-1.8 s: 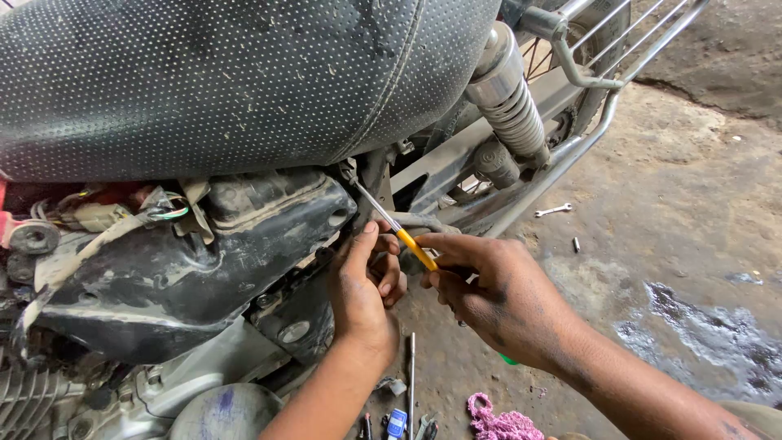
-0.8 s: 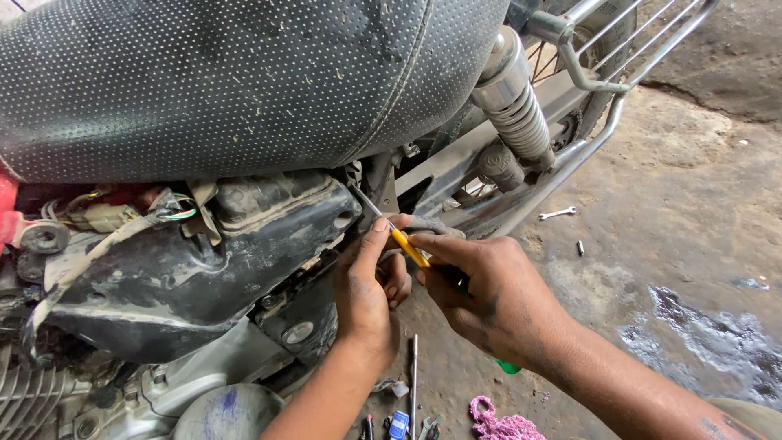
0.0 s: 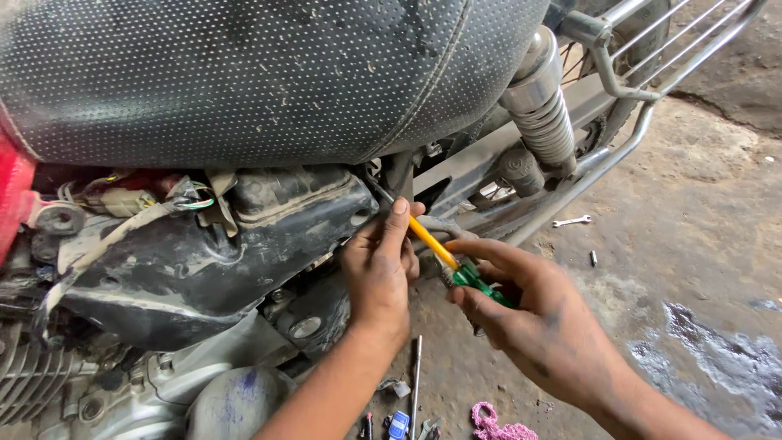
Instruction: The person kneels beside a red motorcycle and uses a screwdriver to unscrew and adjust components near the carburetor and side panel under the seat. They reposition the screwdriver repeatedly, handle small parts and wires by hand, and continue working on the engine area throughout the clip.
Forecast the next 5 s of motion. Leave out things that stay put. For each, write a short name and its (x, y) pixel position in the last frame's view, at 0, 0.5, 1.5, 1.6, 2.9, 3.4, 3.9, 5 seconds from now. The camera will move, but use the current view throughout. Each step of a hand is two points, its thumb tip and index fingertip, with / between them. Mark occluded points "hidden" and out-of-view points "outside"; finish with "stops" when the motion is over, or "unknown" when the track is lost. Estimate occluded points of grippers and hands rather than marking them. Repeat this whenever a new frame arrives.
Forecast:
screwdriver with green handle and yellow sleeve: (445, 255) (443, 239) (443, 269) (439, 270) (432, 240) (443, 238) (449, 246) (402, 313)
left hand: (400, 206)/(421, 213) (284, 222)/(266, 209) (223, 298)/(247, 268) (233, 287)/(230, 259) (230, 239)/(221, 214) (222, 227)/(201, 202) (212, 217)/(204, 206) (231, 253)/(205, 185)
right hand: (456, 298)/(444, 251) (474, 292)/(455, 245) (455, 307)/(449, 260) (452, 312)/(443, 259) (443, 276)/(440, 234) (456, 283)/(455, 232) (463, 295)/(464, 254) (424, 362)/(410, 296)

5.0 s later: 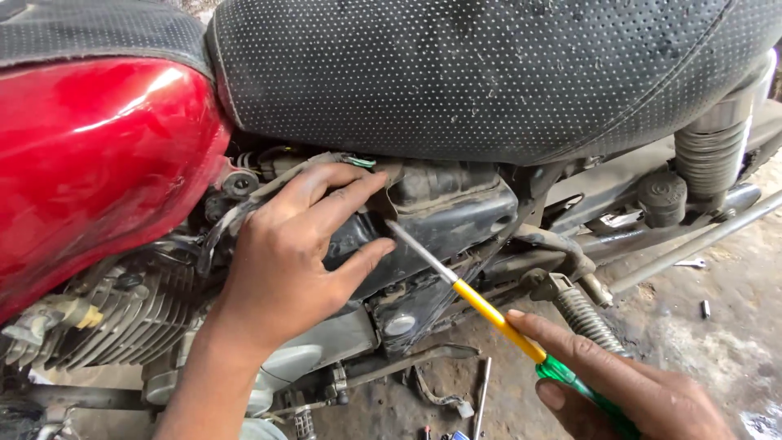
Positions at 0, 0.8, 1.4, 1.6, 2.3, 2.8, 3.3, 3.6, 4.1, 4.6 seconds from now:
screwdriver with green handle and yellow sleeve: (514, 335) (464, 318) (465, 344) (450, 360) (414, 354) (434, 338) (488, 332) (604, 303) (597, 215) (617, 199)
left hand: (385, 247)/(382, 176) (338, 205)/(359, 176) (462, 366)/(463, 350) (446, 368)/(476, 365) (443, 338)/(453, 330) (447, 321)/(466, 308) (356, 219)/(351, 200) (395, 231)/(371, 207) (410, 232)/(395, 219) (410, 215)/(393, 198)
right hand: (539, 394)/(524, 318) (499, 389)/(484, 326) (523, 424)/(585, 337) (494, 423)/(533, 378) outside (534, 396)/(522, 366) (514, 400)/(530, 360) (555, 317)/(564, 312) (545, 188)/(539, 180) (554, 184)/(544, 202)

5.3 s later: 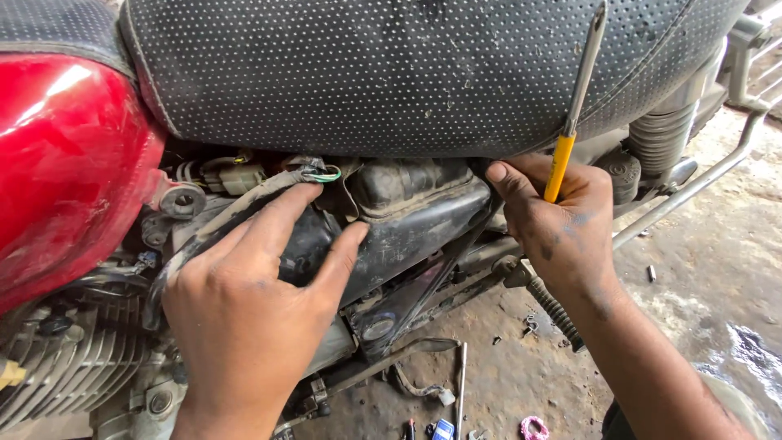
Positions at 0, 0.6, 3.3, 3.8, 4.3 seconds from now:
screwdriver with green handle and yellow sleeve: (553, 186) (534, 194) (463, 235) (531, 242) outside
left hand: (354, 231)/(313, 190) (336, 222)/(306, 191) unknown
right hand: (495, 166)/(488, 178) (485, 178)/(474, 200) (471, 303)/(459, 210) (516, 238)/(504, 201) outside

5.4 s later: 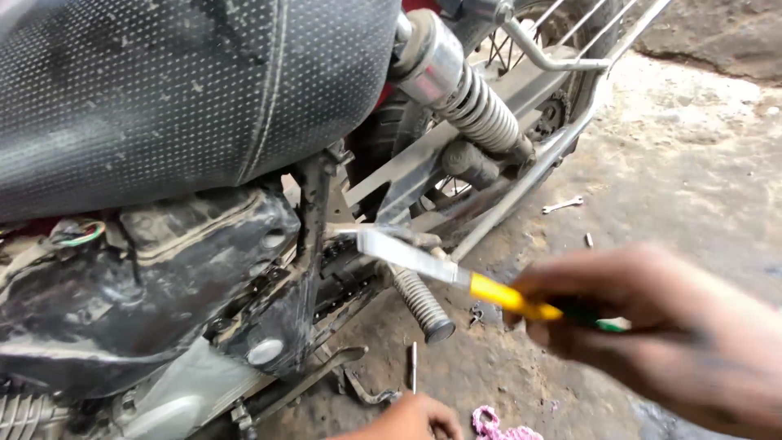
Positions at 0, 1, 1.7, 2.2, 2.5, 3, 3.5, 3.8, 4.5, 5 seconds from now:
screwdriver with green handle and yellow sleeve: (532, 308) (434, 320) (443, 305) (435, 299) (411, 277) (389, 296) (392, 288) (392, 286) (386, 282) (383, 290)
small metal screw: hidden (340, 244) (344, 248) (330, 245) (310, 229) (298, 213) (308, 195) (311, 193) (311, 186) (305, 178)
left hand: outside/(452, 438) (326, 246)/(347, 249) (330, 249)/(351, 251) (322, 244)/(341, 252) (299, 231)/(316, 245) (294, 236)/(314, 216) (299, 239)/(322, 200) (302, 238)/(328, 203) (362, 262)/(384, 257) (348, 248)/(375, 247)
right hand: (556, 324)/(526, 286) (445, 346)/(456, 339) (461, 334)/(453, 318) (459, 324)/(437, 299) (438, 301)/(407, 271) (397, 312)/(391, 293) (398, 301)/(393, 283) (398, 298)/(393, 283) (390, 294)/(383, 272) (386, 310)/(382, 269)

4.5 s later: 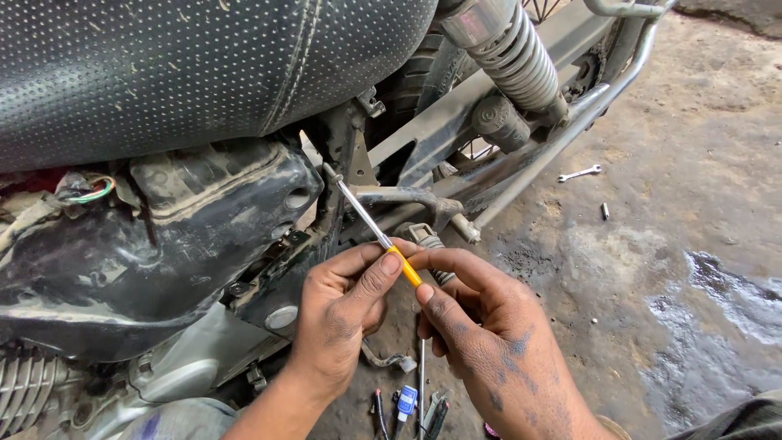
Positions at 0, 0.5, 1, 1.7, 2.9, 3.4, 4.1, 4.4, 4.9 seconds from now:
screwdriver with green handle and yellow sleeve: (414, 280) (411, 289) (401, 281) (387, 263) (355, 237) (333, 244) (348, 257) (323, 263) (376, 244)
small metal screw: (331, 172) (324, 162) (311, 156) (301, 155) hidden hidden hidden hidden hidden
left hand: (390, 259)/(410, 252) (375, 244)/(402, 241) (360, 232)/(388, 230) (343, 220)/(366, 208) (335, 224)/(371, 232) (329, 228)/(354, 226) (344, 228)/(355, 242) (334, 228)/(341, 256) (359, 255)/(388, 252)
right hand: (420, 294)/(410, 267) (415, 310)/(408, 264) (402, 314)/(400, 272) (385, 294)/(379, 251) (358, 273)/(357, 237) (351, 295)/(355, 251) (409, 332)/(399, 314) (375, 363)/(369, 318) (484, 333)/(488, 320)

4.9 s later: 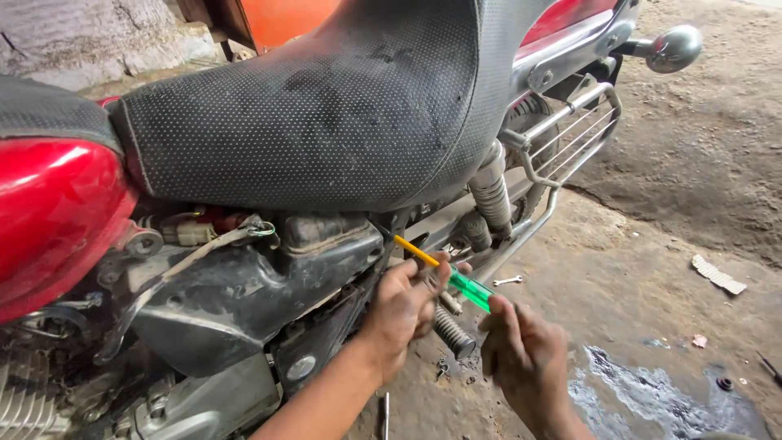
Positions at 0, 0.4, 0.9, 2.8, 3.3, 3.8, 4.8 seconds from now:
screwdriver with green handle and yellow sleeve: (435, 263) (430, 268) (429, 256) (401, 263) (470, 293) (449, 285) (321, 323)
right hand: (499, 316)/(494, 316) (481, 327)/(493, 300) (507, 313)/(501, 335) (413, 286)/(410, 257) (463, 278)/(468, 252) (468, 302)/(463, 304) (364, 359)/(357, 345)

